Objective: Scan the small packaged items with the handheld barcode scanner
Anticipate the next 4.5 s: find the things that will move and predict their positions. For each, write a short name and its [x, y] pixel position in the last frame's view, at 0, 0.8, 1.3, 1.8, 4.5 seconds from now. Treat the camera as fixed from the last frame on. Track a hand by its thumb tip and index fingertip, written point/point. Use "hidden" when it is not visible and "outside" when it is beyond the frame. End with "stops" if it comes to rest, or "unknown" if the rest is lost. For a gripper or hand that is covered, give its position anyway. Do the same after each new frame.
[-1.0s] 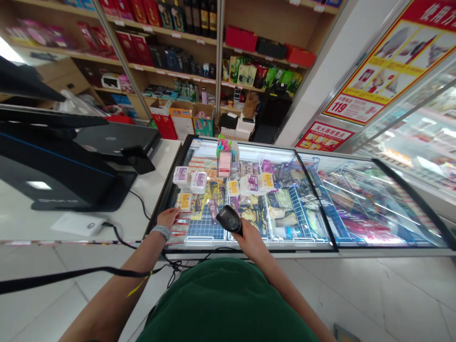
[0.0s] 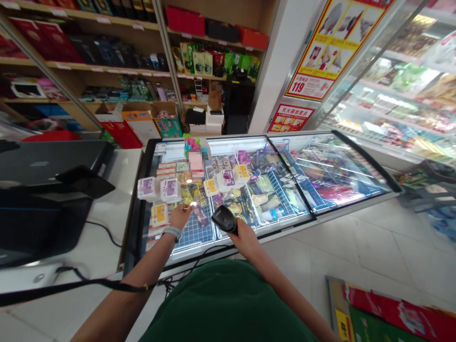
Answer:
black handheld barcode scanner: [224, 219] [240, 222] [211, 229] [205, 235] hidden
clear box with yellow label: [211, 186] [198, 201] [187, 213] [175, 226] [157, 217]
right hand: [230, 233]/[231, 226] [244, 237]/[246, 231] [224, 241]/[220, 231] [222, 244]/[215, 235] unknown

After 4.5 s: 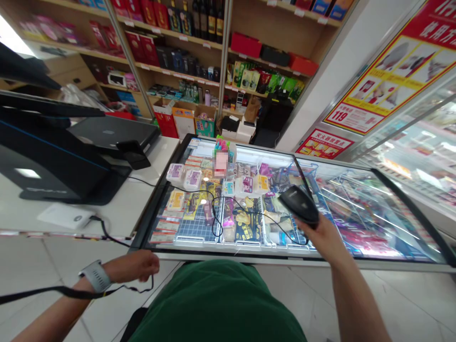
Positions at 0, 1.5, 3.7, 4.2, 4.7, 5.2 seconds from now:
black handheld barcode scanner: hidden [267, 218] [248, 226] [234, 217] [216, 221] [220, 225]
clear box with blue label: [229, 187] [229, 187] [223, 188] [205, 194] [187, 201] [174, 200]
left hand: [165, 264]/[160, 272] [199, 250]/[191, 257] [224, 194]/[218, 189] [202, 206]/[194, 194] [187, 213]/[175, 203] [177, 209]/[165, 208]

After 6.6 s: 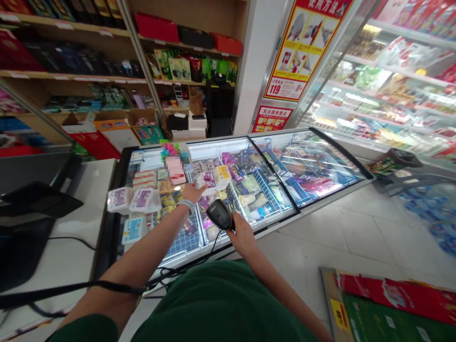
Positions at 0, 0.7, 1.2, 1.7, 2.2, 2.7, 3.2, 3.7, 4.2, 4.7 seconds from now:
black handheld barcode scanner: [219, 214] [217, 215] [209, 218] [192, 227] [193, 226] [197, 225] [215, 217] [219, 216] [206, 218] [192, 228]
clear box with purple label: [207, 180] [205, 178] [174, 200] [153, 222] [123, 234] [127, 233] stops
clear box with red label: hidden hidden [206, 182] [206, 182] [206, 182] [206, 182] [206, 182] [206, 183] [171, 206] [159, 220]
left hand: [206, 184]/[198, 183] [214, 185]/[203, 178] [159, 210]/[173, 206] [135, 234]/[153, 225] [132, 242]/[125, 236] [139, 237]/[127, 230] [196, 187]/[196, 187] [201, 184]/[200, 183] [162, 216]/[160, 218] [148, 234]/[146, 234]
right hand: [229, 228]/[226, 217] [229, 229]/[225, 216] [217, 231]/[215, 222] [204, 237]/[198, 229] [204, 236]/[202, 231] [208, 234]/[204, 226] [224, 230]/[223, 223] [227, 230]/[226, 224] [216, 229]/[214, 223] [206, 237]/[202, 230]

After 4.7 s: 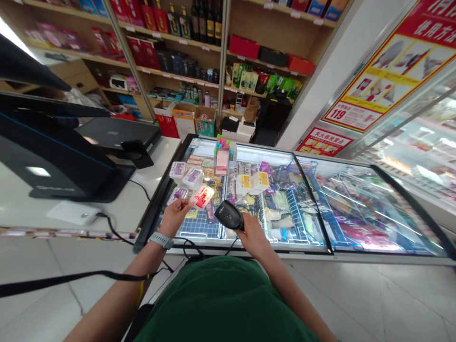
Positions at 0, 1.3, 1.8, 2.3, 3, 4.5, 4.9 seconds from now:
black handheld barcode scanner: [229, 215] [234, 213] [260, 213] [263, 215] [239, 212] [231, 212] [231, 212]
clear box with red label: [203, 197] [179, 195] [179, 196] [179, 196] [179, 196] hidden hidden
clear box with yellow label: [244, 181] [244, 181] [244, 181] [244, 182] [213, 192] [176, 196] [176, 197]
left hand: [195, 204]/[191, 204] [179, 197]/[175, 199] unknown
right hand: [238, 228]/[236, 220] [242, 226]/[241, 219] [264, 230]/[264, 221] [267, 231]/[268, 223] [245, 225]/[245, 216] [238, 225]/[237, 215] [238, 224]/[237, 216]

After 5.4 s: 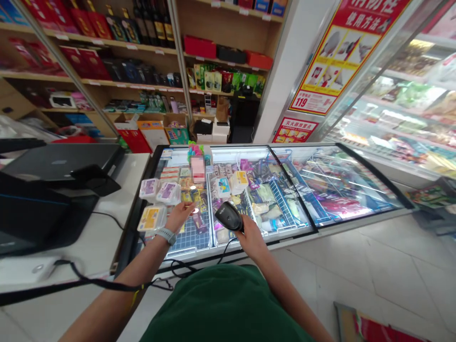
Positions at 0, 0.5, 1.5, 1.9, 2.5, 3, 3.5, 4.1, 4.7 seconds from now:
black handheld barcode scanner: [229, 216] [247, 217] [244, 216] [226, 218] [209, 227] [211, 225] [217, 223] [233, 215] [247, 221]
clear box with blue label: [222, 185] [222, 185] [206, 197] [196, 204] [181, 217] [175, 219] [178, 214] [178, 215] hidden
left hand: [196, 203]/[195, 206] [223, 188]/[217, 185] unknown
right hand: [237, 229]/[236, 220] [253, 232]/[253, 223] [251, 230]/[250, 222] [234, 231]/[233, 225] [220, 238]/[218, 233] [222, 236]/[220, 230] [228, 233]/[226, 228] [241, 229]/[240, 222] [254, 236]/[253, 229]

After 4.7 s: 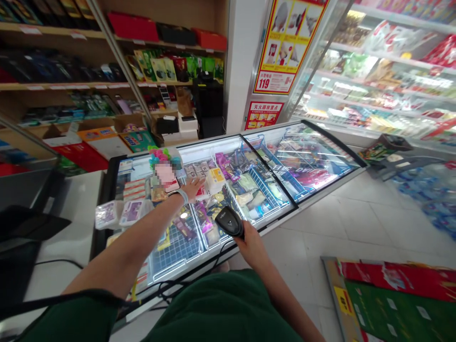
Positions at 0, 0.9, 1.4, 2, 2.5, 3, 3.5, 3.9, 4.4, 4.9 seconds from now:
black handheld barcode scanner: [229, 221] [218, 220] [192, 235] [186, 243] [189, 243] [195, 236] [221, 220] [232, 224] [231, 221] [209, 227]
clear box with red label: [200, 189] [186, 200] [165, 222] [156, 235] [155, 235] [154, 234] stops
clear box with purple label: hidden [200, 189] [200, 189] [200, 189] [200, 189] [200, 189] [200, 189] [200, 189] [192, 192] [174, 218]
left hand: [202, 192]/[203, 184] [184, 210]/[176, 200] [169, 232]/[149, 232] [163, 245]/[140, 247] [163, 240]/[143, 246] [165, 236]/[145, 241] [194, 209]/[180, 204] [209, 191]/[194, 186] [196, 194]/[190, 191] [157, 226]/[173, 219]
right hand: [238, 235]/[236, 228] [227, 232]/[226, 228] [205, 245]/[203, 239] [202, 251]/[199, 247] [204, 250]/[201, 246] [208, 244]/[205, 238] [231, 233]/[229, 226] [241, 237]/[240, 231] [238, 235]/[238, 229] [218, 240]/[218, 234]

